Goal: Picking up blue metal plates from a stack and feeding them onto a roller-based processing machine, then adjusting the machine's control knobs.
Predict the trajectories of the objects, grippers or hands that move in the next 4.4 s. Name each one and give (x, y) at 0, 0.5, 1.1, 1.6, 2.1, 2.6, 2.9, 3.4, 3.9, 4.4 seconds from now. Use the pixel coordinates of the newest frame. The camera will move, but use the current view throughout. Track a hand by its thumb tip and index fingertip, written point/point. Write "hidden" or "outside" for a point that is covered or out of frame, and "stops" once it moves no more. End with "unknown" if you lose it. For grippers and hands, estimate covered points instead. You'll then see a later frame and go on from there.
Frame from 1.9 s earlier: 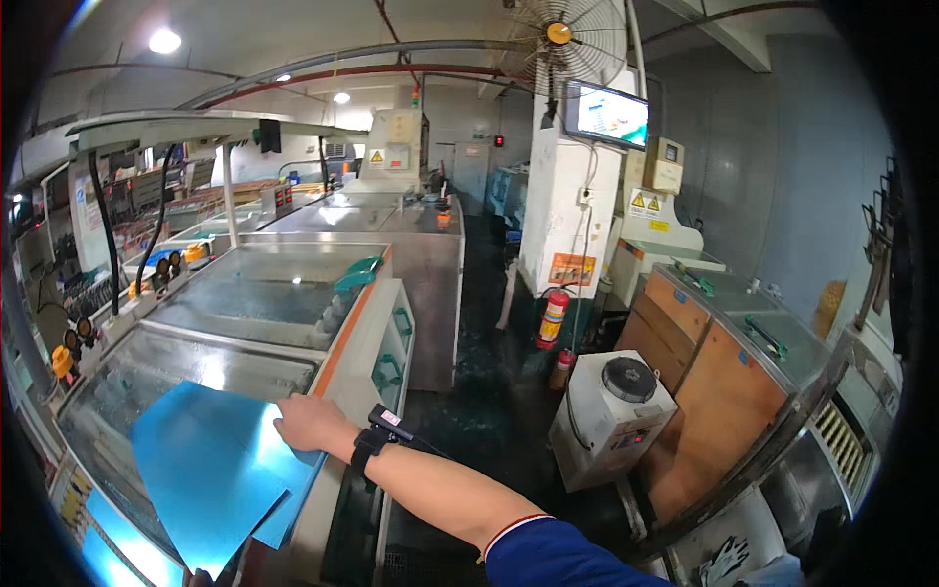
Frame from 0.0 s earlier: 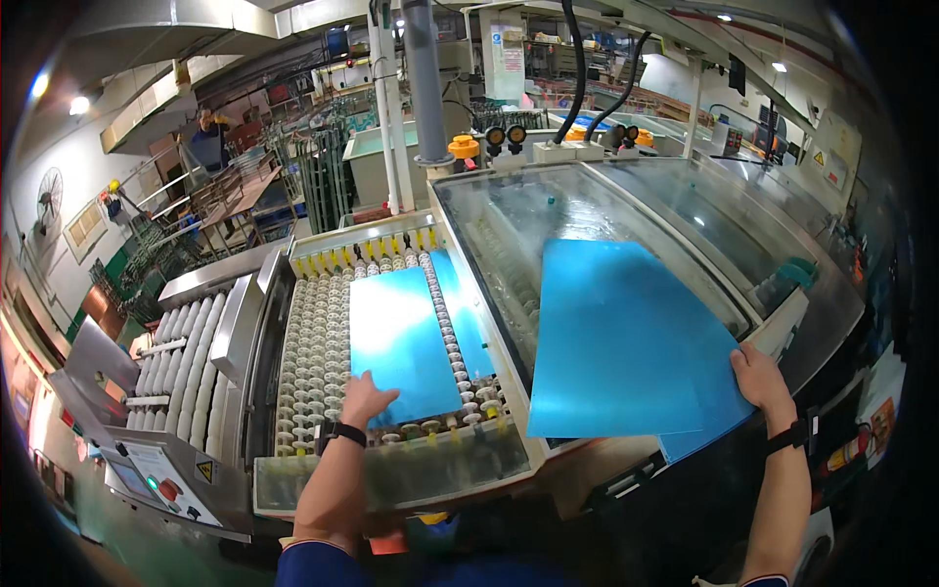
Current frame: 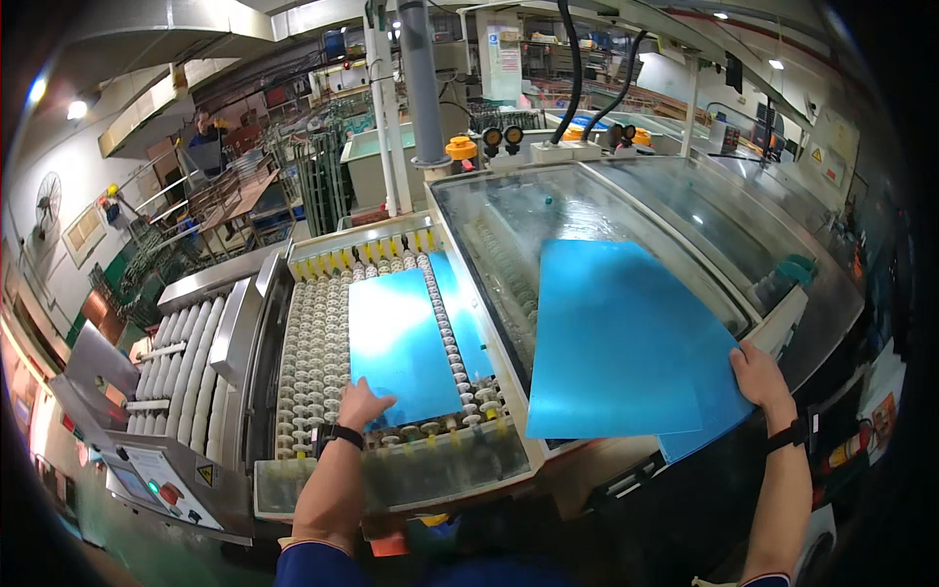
blue metal plate: (401, 345) (415, 340) (445, 340) stops
blue metal plate: (610, 335) (617, 335) (634, 342) (379, 308) (341, 345) (343, 338) (351, 336) (365, 331) (484, 356) (484, 356)
stack of blue metal plates: (690, 352) (696, 355) (691, 359) (662, 340) (662, 338) (661, 340) (661, 341) (663, 345) (651, 355) (675, 404)
left hand: (395, 400)/(364, 384) (407, 404)/(372, 384) (535, 410)/(542, 394) (319, 380)/(324, 375) (295, 400)/(300, 400) (299, 392)/(304, 389) (327, 399)/(314, 396) (374, 397)/(352, 376) (638, 436)/(615, 422) (625, 429)/(620, 430)
right hand: (739, 351)/(742, 353) (739, 353)/(744, 351) (733, 350)/(737, 349) (738, 349)/(741, 347) (742, 351)/(744, 352) (743, 351)/(746, 353) (741, 352)/(744, 353) (740, 353)/(748, 354) (713, 360)/(725, 359) (722, 362)/(726, 356)

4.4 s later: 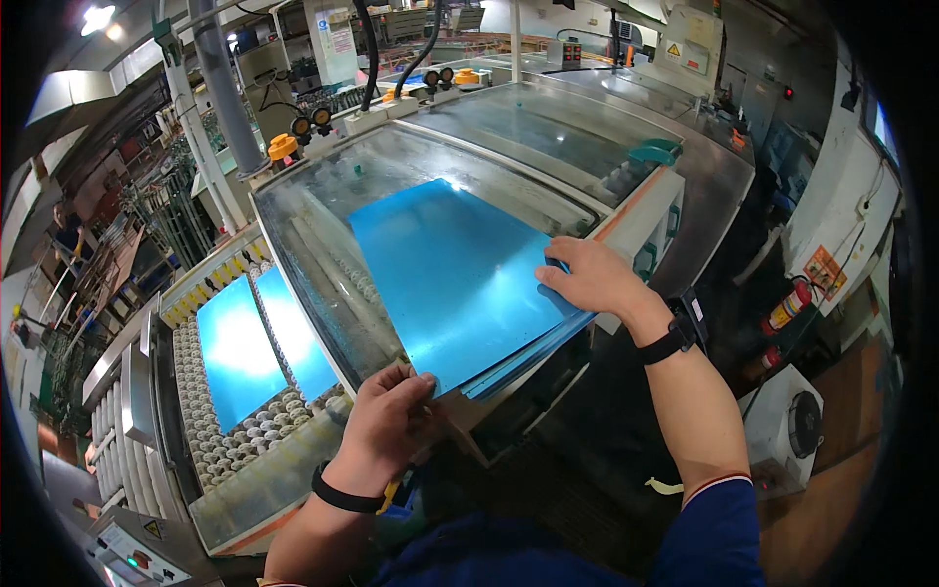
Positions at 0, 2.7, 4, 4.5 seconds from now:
blue metal plate: (458, 276) (389, 312) (218, 387) (231, 377)
stack of blue metal plates: (506, 330) (459, 297) (471, 267) (480, 267)
left hand: (429, 376)/(425, 378) (312, 386)/(308, 369) (232, 443)/(212, 436) (249, 433)/(227, 420)
right hand: (543, 270)/(555, 261) (531, 260)/(548, 272) (559, 255)/(583, 237) (563, 258)/(589, 256)

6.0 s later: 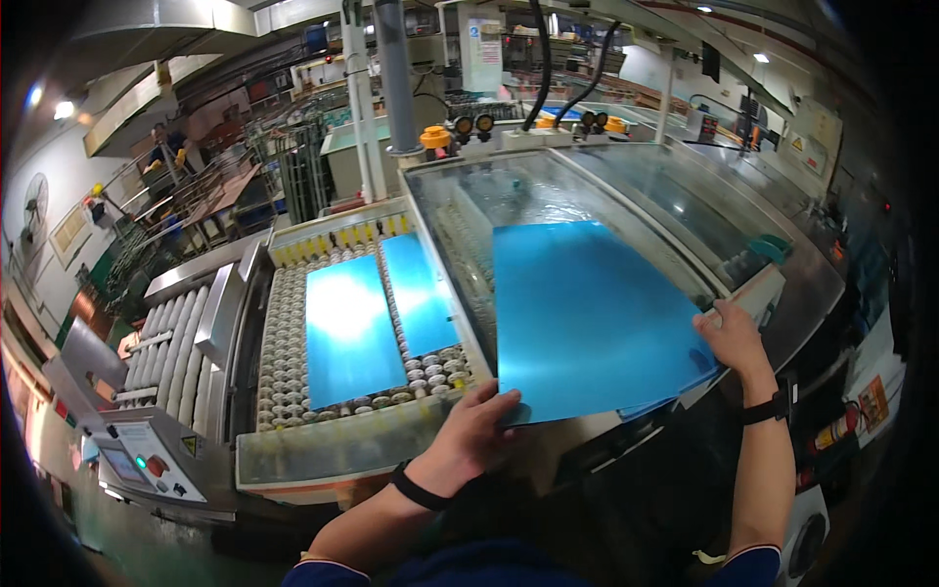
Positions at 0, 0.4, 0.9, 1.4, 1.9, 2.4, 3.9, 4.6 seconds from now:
blue metal plate: (590, 318) (585, 317) (574, 319) (603, 317) (599, 311) (587, 316) (322, 318) (343, 319)
stack of blue metal plates: (660, 393) (663, 399) (651, 408) (622, 388) (623, 387) (640, 397) (625, 313) (633, 404)
left hand: (513, 395)/(518, 379) (478, 394)/(486, 386) (499, 387)/(511, 387) (468, 376)/(480, 376) (468, 382)/(470, 370) (494, 381)/(500, 363) (315, 383)/(297, 369) (550, 384)/(549, 375)
right hand: (698, 323)/(711, 313) (684, 324)/(700, 309) (683, 328)/(699, 316) (671, 323)/(684, 323) (672, 321)/(685, 322) (677, 332)/(691, 330) (696, 335)/(711, 321) (662, 341)/(677, 339)

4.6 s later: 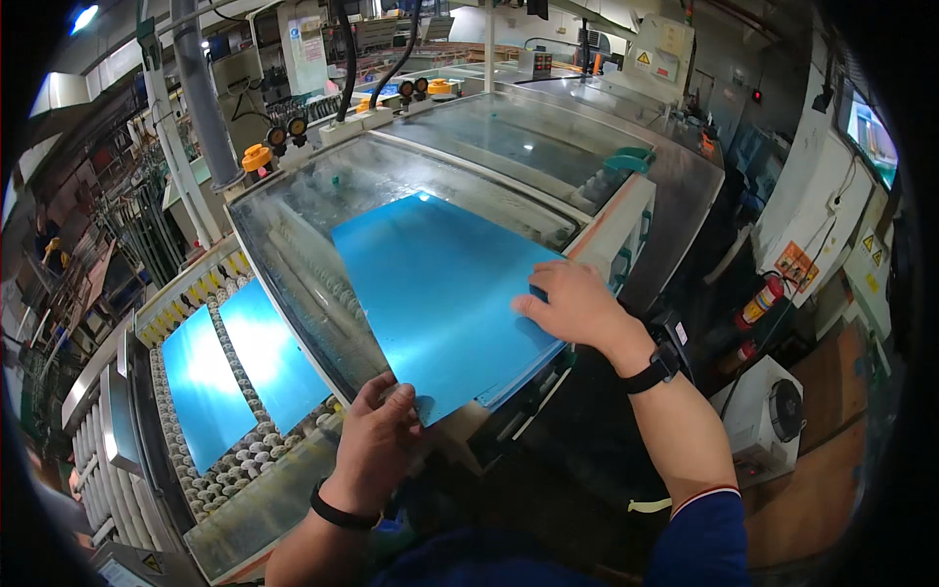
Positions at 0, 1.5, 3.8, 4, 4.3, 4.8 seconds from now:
blue metal plate: (445, 298) (430, 308) (397, 311) (468, 281) (448, 299) (155, 381)
stack of blue metal plates: (514, 374) (563, 355) hidden hidden (554, 271) (472, 279)
left hand: (407, 390)/(408, 376) (397, 425)/(409, 414) (411, 397)/(409, 366) (431, 389)/(426, 361) (390, 408)/(402, 392) (214, 454)/(213, 436)
right hand: (521, 300)/(542, 291) (556, 267)/(566, 253) unknown

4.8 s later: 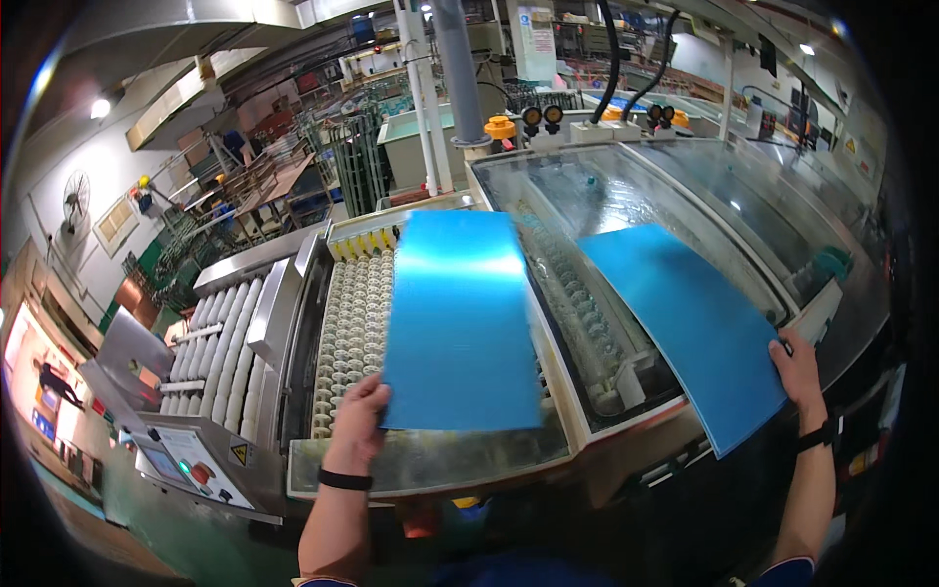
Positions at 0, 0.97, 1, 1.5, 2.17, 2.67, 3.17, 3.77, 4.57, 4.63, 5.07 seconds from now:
blue metal plate: (461, 317) (429, 339) (513, 343) (513, 343) (513, 343) (513, 343) hidden hidden hidden hidden hidden
stack of blue metal plates: (693, 326) (654, 334) (658, 331) (669, 323) (667, 321) (666, 290) stops
left hand: (388, 388)/(395, 371) (360, 376)/(379, 374) (345, 356)/(386, 366) (509, 379)/(504, 361) (655, 406)/(642, 391) unknown
right hand: (777, 345)/(782, 336) (755, 351)/(758, 349) (747, 346)/(753, 345) (753, 341)/(755, 342) (782, 369)/(784, 351) (831, 372)/(828, 365) (870, 340)/(867, 339) unknown

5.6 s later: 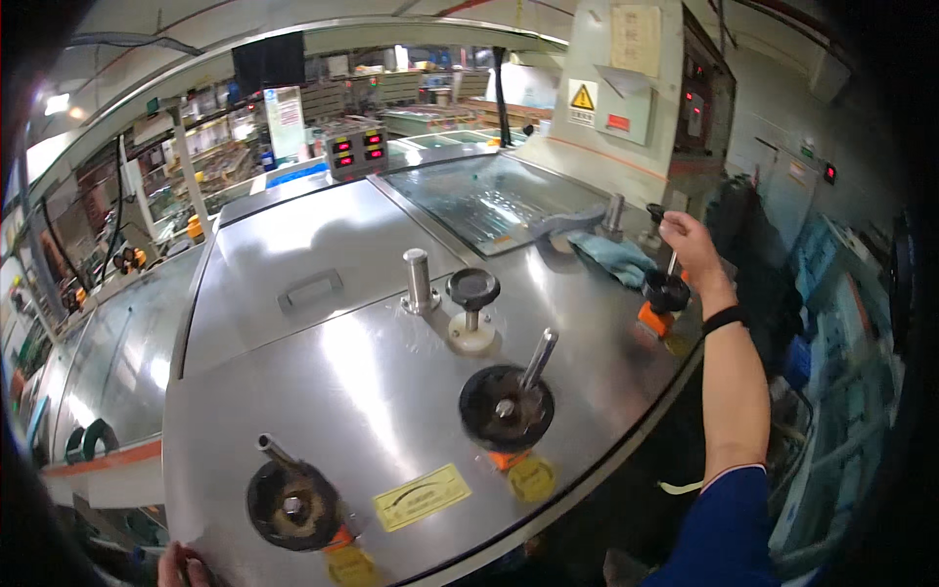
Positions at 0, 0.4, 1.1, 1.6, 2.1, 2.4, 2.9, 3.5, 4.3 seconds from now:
right hand: (663, 228)/(663, 217) (656, 249)/(654, 253) (662, 245)/(667, 262) (690, 221)/(684, 230) (685, 223)/(678, 230) (684, 216)/(684, 217) (683, 224)/(678, 229) (709, 222)/(708, 235) (702, 212)/(695, 208)

